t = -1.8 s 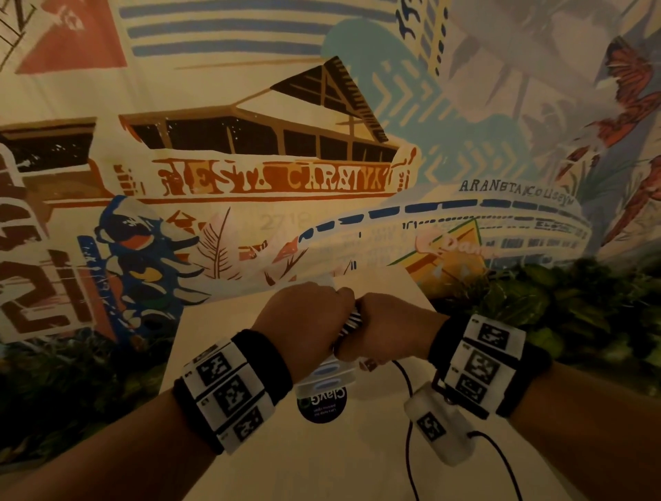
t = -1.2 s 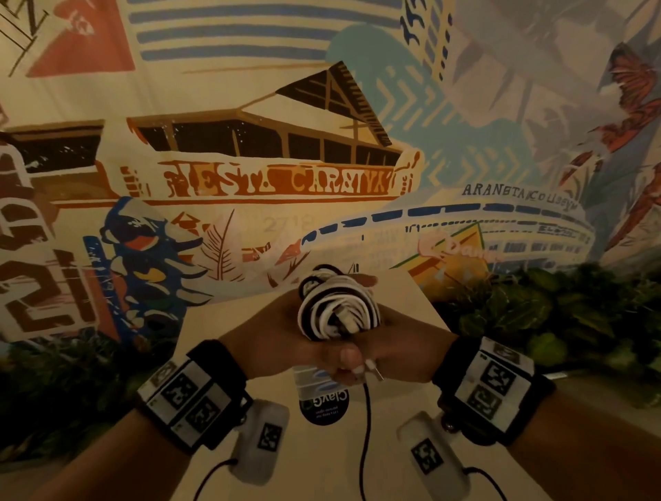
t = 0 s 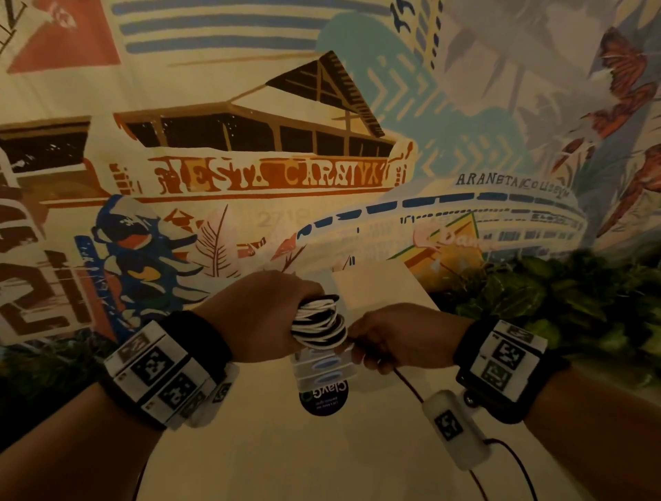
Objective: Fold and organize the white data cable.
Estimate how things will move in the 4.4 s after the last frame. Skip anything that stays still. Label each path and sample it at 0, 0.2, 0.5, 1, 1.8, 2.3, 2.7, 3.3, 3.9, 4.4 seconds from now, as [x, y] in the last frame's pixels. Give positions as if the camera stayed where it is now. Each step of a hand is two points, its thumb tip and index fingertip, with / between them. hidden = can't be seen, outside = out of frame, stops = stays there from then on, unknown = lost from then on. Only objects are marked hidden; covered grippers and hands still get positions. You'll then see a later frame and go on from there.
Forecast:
coiled bundle of black and white data cables: [319, 322] [321, 327] [326, 324] [344, 327] [349, 275] [352, 274] [347, 284] [347, 290] [333, 298] [345, 319]
left hand: [322, 332]/[316, 327] [323, 337]/[314, 329] [322, 322]/[319, 315] [350, 334]/[330, 330] [342, 322]/[314, 220] [347, 304]/[359, 255] [380, 316]/[387, 272] [382, 295]/[390, 263] [346, 319]/[340, 309] [342, 312]/[340, 301]
right hand: [354, 331]/[341, 355] [355, 309]/[341, 337] [329, 294]/[331, 329] [328, 357]/[338, 348] [351, 315]/[371, 319] [347, 332]/[320, 313] [352, 330]/[310, 310] [347, 343]/[318, 331] [354, 313]/[350, 335] [347, 304]/[338, 328]

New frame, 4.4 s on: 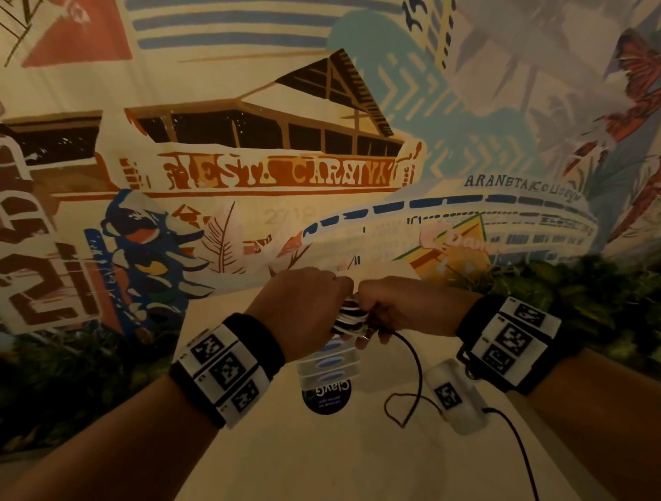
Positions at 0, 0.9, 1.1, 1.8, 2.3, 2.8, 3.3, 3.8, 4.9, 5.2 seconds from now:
coiled bundle of black and white data cables: [351, 318] [348, 307] [350, 298] [335, 272] [325, 264] [331, 281] [348, 315] [339, 296] [297, 263] [284, 246]
left hand: [348, 311]/[346, 300] [350, 308]/[347, 282] [350, 301]/[346, 284] [347, 302]/[352, 257] [362, 284]/[359, 258] [340, 304]/[334, 291] [330, 298]/[338, 289] [340, 303]/[334, 282] [342, 276]/[352, 266] [325, 270]/[311, 262]
right hand: [353, 304]/[344, 327] [338, 337]/[339, 333] [329, 339]/[338, 335] [327, 310]/[308, 301] [306, 311]/[305, 319] [337, 281]/[327, 304] [315, 302]/[316, 315] [321, 339]/[332, 326] [293, 323]/[279, 318] [305, 322]/[316, 339]

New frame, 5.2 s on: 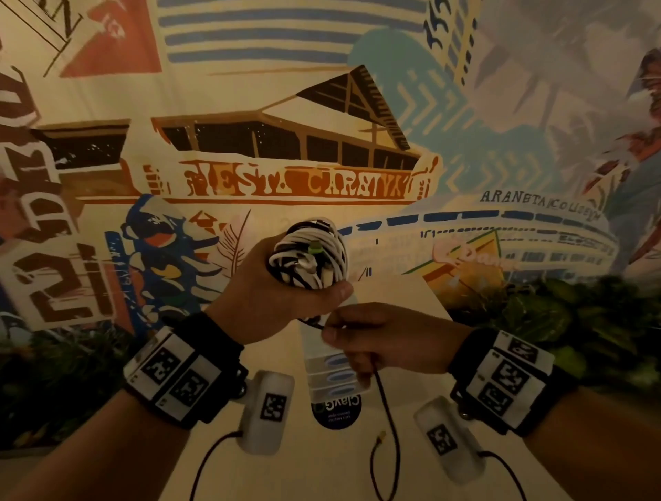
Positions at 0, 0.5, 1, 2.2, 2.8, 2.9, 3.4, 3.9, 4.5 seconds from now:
coiled bundle of black and white data cables: [309, 260] [340, 305] [339, 328] [333, 284] [326, 273] [323, 272] [338, 314] [358, 319] [348, 322]
left hand: [350, 286]/[337, 278] [344, 338]/[345, 292] [326, 337]/[334, 304] [357, 314]/[367, 270] [358, 294]/[373, 270] [356, 285]/[363, 267] [348, 342]/[344, 324] [349, 326]/[345, 310] [341, 322]/[337, 319]
right hand: [326, 336]/[335, 354] [356, 283]/[349, 328] [330, 310]/[328, 339] [331, 320]/[302, 301] [312, 317]/[288, 308] [311, 317]/[296, 326] [340, 323]/[329, 345] [334, 350]/[336, 343] [322, 361]/[325, 330]

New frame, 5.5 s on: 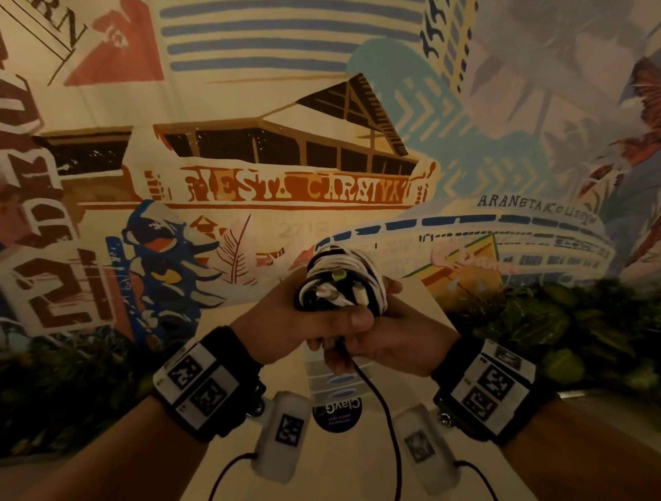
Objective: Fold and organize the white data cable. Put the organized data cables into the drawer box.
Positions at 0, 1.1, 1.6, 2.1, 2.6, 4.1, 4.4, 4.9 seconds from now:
coiled bundle of black and white data cables: [342, 286] [324, 325] [321, 317] [306, 309] [303, 312] [297, 326] [280, 322] [299, 346]
left hand: [373, 302]/[377, 291] [332, 344]/[326, 314] [325, 341]/[318, 314] [323, 326]/[321, 311] [328, 304]/[339, 287] [320, 322]/[321, 313] [304, 313]/[310, 305] [321, 339]/[321, 334]
right hand: [337, 339]/[306, 313] [344, 333]/[330, 335] [345, 312]/[330, 320] [325, 346]/[325, 352] [335, 306]/[330, 306] [306, 311]/[315, 266] [300, 347]/[306, 297] [295, 379]/[298, 343]

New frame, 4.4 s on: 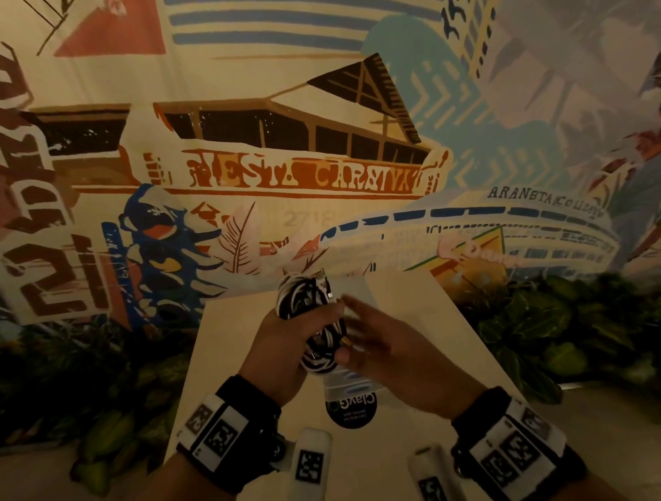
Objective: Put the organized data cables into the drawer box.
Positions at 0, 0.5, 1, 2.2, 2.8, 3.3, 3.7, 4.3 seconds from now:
coiled bundle of black and white data cables: [313, 320] [328, 345] [339, 309] [346, 318] [346, 318] [382, 396] [385, 408] [371, 401]
clear plastic drawer with blue handle: [351, 390] [351, 390] [351, 390] [366, 416] [350, 416] stops
left hand: [342, 312]/[344, 302] [352, 338]/[350, 332] [343, 320]/[339, 301] [347, 329]/[340, 314] [346, 331]/[341, 316] [383, 404]/[379, 385] [390, 416]/[385, 400] [375, 415]/[368, 373]
right hand: [338, 349]/[338, 293] [327, 382]/[325, 341] [380, 398]/[369, 401] [380, 442]/[368, 432] [407, 426]/[395, 440] [384, 369]/[368, 381] [383, 386]/[375, 399] [370, 394]/[363, 384]

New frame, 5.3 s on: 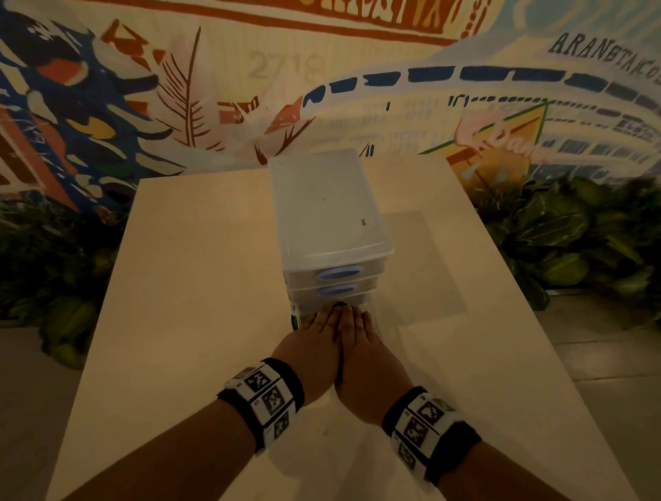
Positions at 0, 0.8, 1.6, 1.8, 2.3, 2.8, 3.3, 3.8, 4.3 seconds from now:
clear plastic drawer with blue handle: [314, 357] [314, 357] [314, 357] [314, 357] [314, 357] [314, 357] [314, 357] [314, 357] [337, 349]
left hand: [339, 352]/[347, 314] [246, 233]/[242, 214] [295, 228]/[291, 204] [298, 227]/[296, 210] [296, 225]/[295, 211] [295, 225]/[296, 216] stops
right hand: [332, 358]/[342, 314] [329, 351]/[338, 300] [312, 345]/[320, 301] [319, 335]/[325, 300] [335, 344]/[335, 313] [341, 360]/[330, 318] [321, 349]/[322, 310] [328, 350]/[327, 302] [362, 380]/[348, 377]

